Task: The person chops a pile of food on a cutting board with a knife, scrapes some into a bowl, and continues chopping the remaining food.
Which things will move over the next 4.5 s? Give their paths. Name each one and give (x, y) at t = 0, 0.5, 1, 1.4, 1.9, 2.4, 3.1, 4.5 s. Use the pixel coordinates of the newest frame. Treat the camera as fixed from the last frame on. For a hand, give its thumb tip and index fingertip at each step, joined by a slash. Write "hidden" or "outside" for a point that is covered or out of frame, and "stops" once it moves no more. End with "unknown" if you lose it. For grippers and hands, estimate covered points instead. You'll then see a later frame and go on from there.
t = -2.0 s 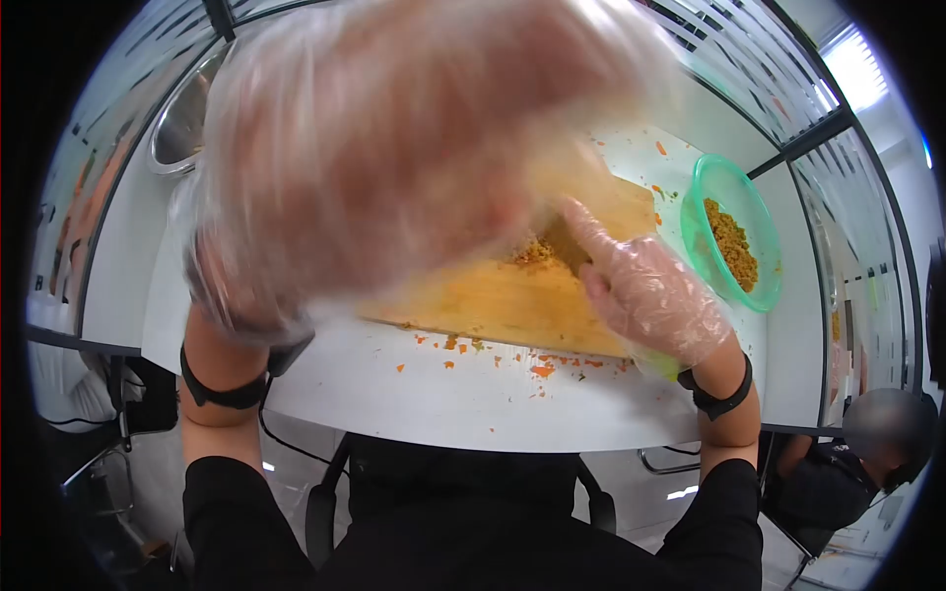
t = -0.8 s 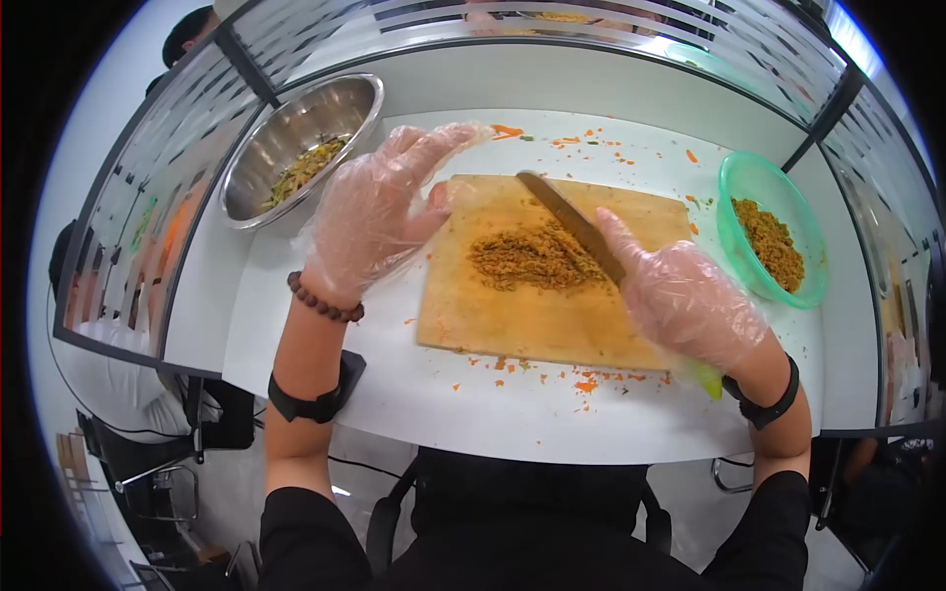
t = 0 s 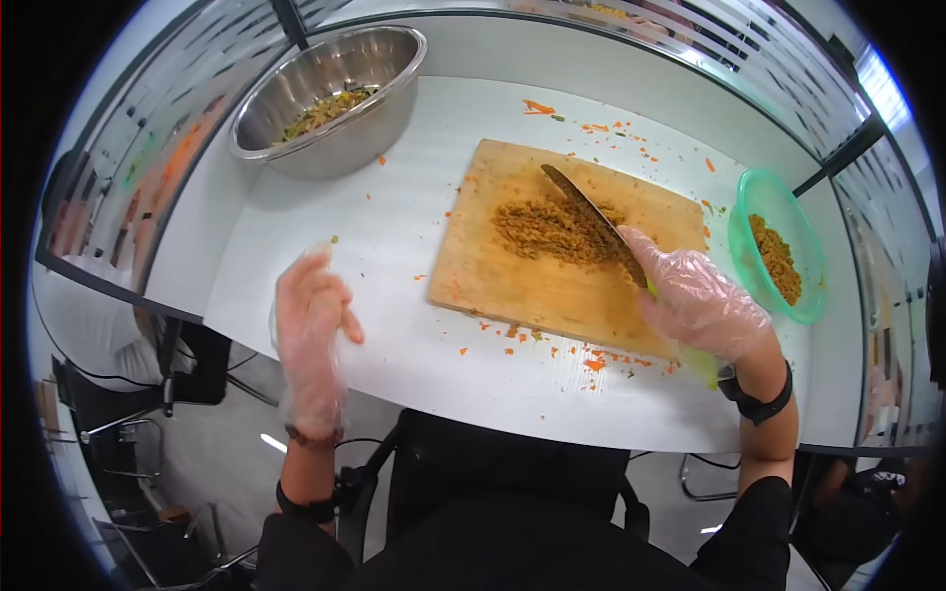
kitchen knife with green handle: (615, 241) (641, 252) (699, 320) (648, 284) (617, 273) (642, 255) (619, 260) (610, 290)
left hand: (335, 290)/(328, 252) (302, 248)/(301, 220) (333, 245)/(335, 222) (340, 249)/(348, 230) (340, 267)/(349, 243) (350, 262)/(359, 239) (355, 262)/(362, 238) (357, 258)/(364, 237)
right hand: (654, 292)/(638, 230) (666, 343)/(681, 265) (677, 391)/(717, 345) (639, 370)/(674, 314) (626, 349)/(646, 281) (671, 342)/(675, 278) (669, 328)/(665, 287) (662, 345)/(664, 309)

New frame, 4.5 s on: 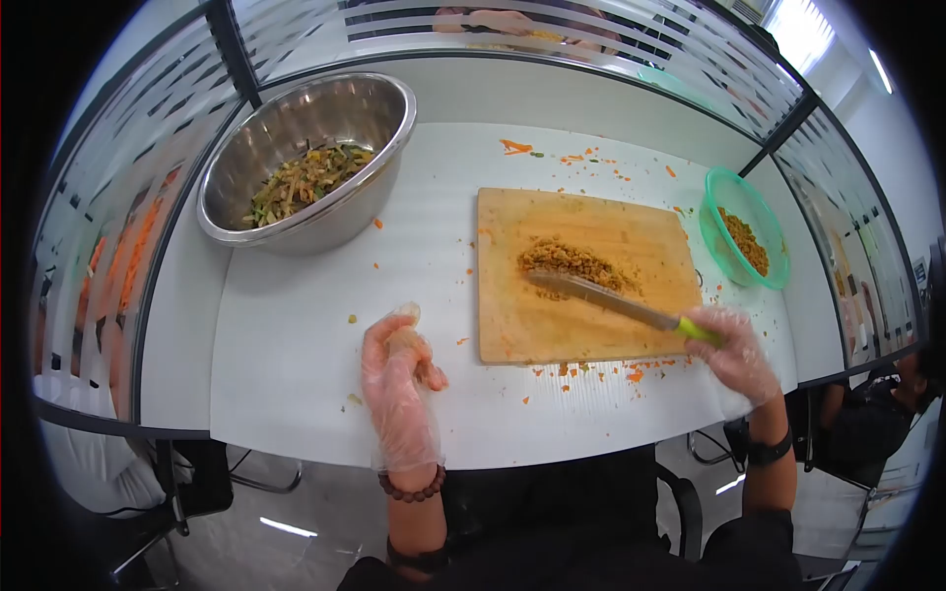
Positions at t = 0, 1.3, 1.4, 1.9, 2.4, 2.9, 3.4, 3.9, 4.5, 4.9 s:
kitchen knife with green handle: (636, 310) (567, 323) (562, 322) (547, 320) (694, 311) (623, 298) (635, 291) (603, 299) (596, 294) (581, 295)
right hand: (690, 344)/(685, 315) (604, 422)/(600, 344) (588, 424)/(590, 343) (571, 424)/(582, 344) (676, 390)/(711, 325) (612, 395)/(641, 318) (618, 396)/(643, 316) (612, 375)/(616, 320) (592, 382)/(602, 326) (579, 383)/(583, 340)

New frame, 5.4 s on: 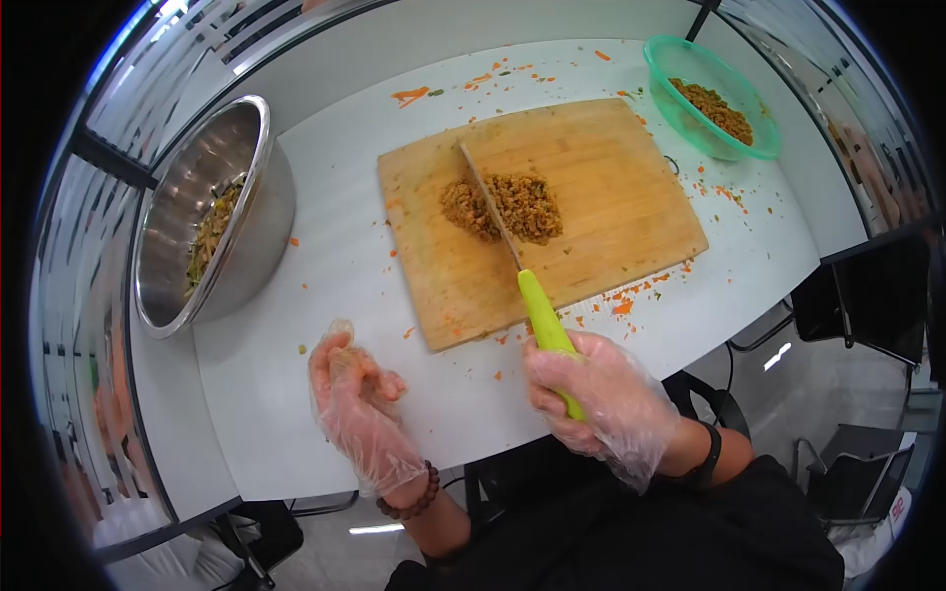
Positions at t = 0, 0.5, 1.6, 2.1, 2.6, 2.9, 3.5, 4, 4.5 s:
kitchen knife with green handle: (513, 254) (509, 250) (521, 251) (554, 241) (578, 233) (580, 235) (574, 235) (598, 228) (559, 237)
right hand: (532, 365)/(533, 361) (515, 366)/(540, 384) (532, 374)/(567, 404) (548, 369)/(580, 400) (561, 369)/(593, 397) (567, 362)/(600, 395) (568, 367)/(597, 397) (579, 361)/(623, 406) (557, 374)/(597, 404)

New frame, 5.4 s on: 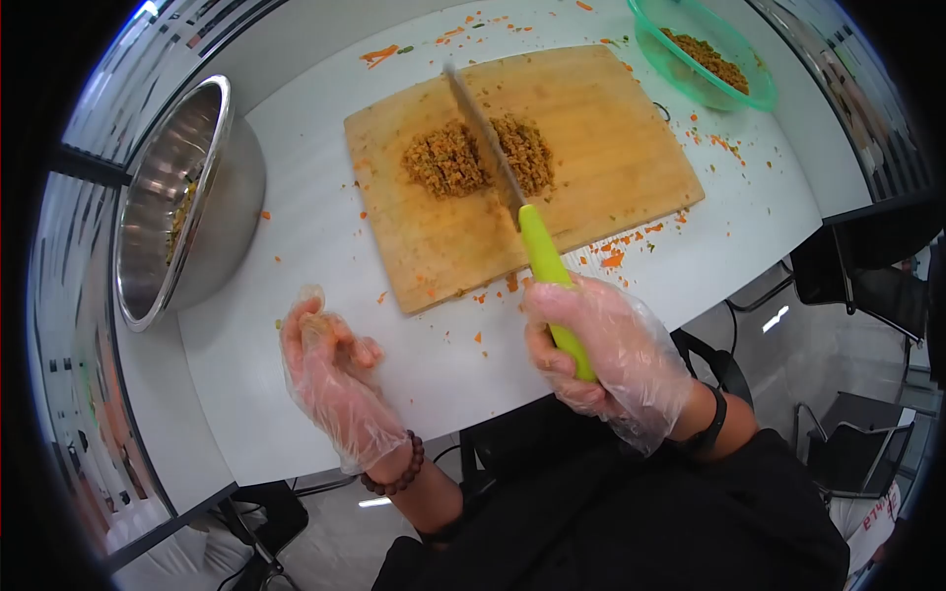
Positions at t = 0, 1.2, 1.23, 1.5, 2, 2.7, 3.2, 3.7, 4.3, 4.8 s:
kitchen knife with green handle: (516, 192) (512, 210) (514, 208) (504, 208) (487, 222) (482, 230) (523, 196) (541, 209) (531, 125) (538, 134)
left hand: (314, 324)/(308, 296) (315, 319)/(312, 294) (315, 319)/(312, 294) (315, 322)/(311, 294) (312, 318)/(312, 295) (311, 315)/(312, 294) (315, 319)/(312, 294) (316, 317)/(313, 294) (318, 309)/(327, 294) (327, 308)/(336, 291)
right hand: (532, 287)/(548, 323) (531, 322)/(543, 341) (529, 324)/(542, 343) (520, 328)/(534, 349) (502, 345)/(521, 364) (502, 361)/(512, 365) (532, 334)/(555, 347) (562, 320)/(577, 333) (626, 135)/(625, 105) (629, 113)/(611, 88)

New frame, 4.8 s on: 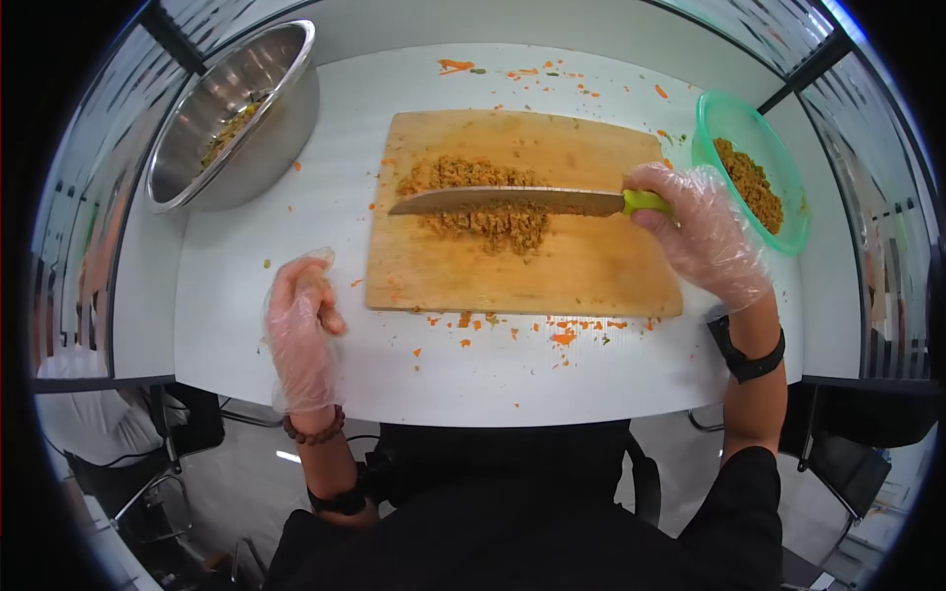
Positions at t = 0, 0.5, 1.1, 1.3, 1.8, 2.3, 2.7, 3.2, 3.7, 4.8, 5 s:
kitchen knife with green handle: (544, 201) (535, 213) (534, 219) (533, 208) (535, 202) (536, 195) (543, 184) (553, 188) (555, 188) (550, 160) (552, 172)
right hand: (635, 213)/(628, 183) (631, 229)/(606, 203) (634, 226)/(603, 199) (627, 227)/(601, 194) (629, 225)/(604, 188) (634, 221)/(607, 188) (634, 211)/(608, 176) (635, 219)/(612, 181) (637, 211)/(615, 176) stops

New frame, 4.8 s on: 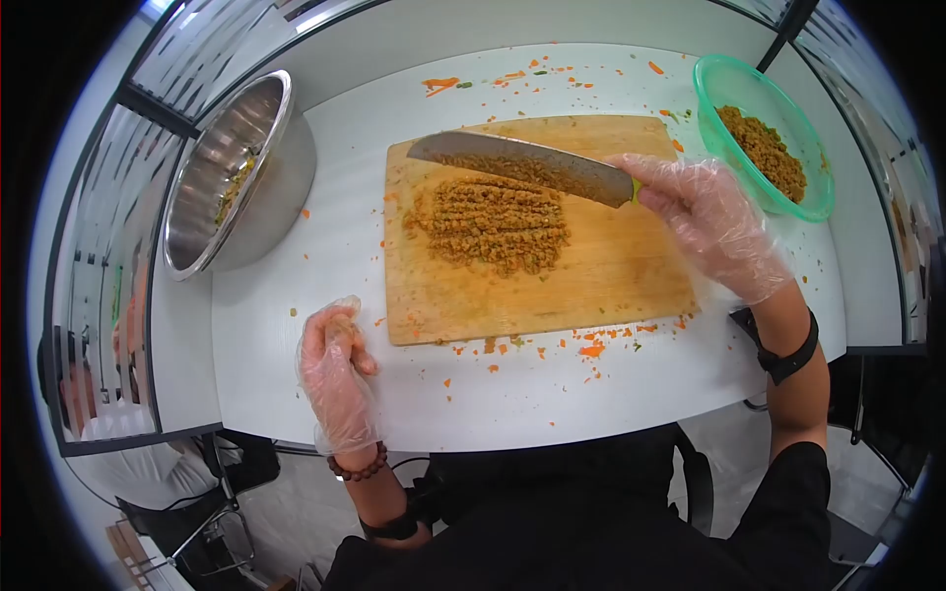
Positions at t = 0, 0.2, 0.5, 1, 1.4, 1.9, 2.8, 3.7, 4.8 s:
kitchen knife with green handle: (550, 168) (554, 182) (540, 182) (545, 205) (529, 221) (536, 214) (538, 212) (531, 213) (565, 194)
right hand: (650, 200)/(622, 170) (649, 199)/(620, 167) (650, 214)/(615, 181) (645, 224)/(613, 191) (629, 233)/(583, 196) (644, 229)/(592, 190) (647, 233)/(600, 201) (649, 240)/(596, 207) (653, 219)/(615, 174)

